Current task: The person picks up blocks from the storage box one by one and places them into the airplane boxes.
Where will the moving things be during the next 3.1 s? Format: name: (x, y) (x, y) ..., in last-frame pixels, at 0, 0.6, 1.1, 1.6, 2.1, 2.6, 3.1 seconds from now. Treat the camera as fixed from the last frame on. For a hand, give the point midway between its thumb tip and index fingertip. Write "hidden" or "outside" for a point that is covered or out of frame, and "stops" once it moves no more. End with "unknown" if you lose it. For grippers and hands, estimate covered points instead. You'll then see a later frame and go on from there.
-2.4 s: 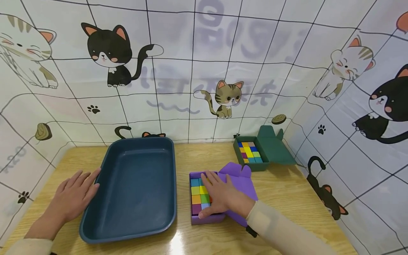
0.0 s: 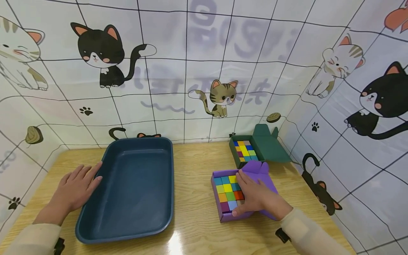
purple cardboard box with colored blocks: (241, 193) (254, 190) (255, 189) (256, 189) (259, 195) (267, 192) (272, 186)
right hand: (236, 192) (249, 189) (226, 197) (228, 197) (228, 199) (236, 192) (245, 192)

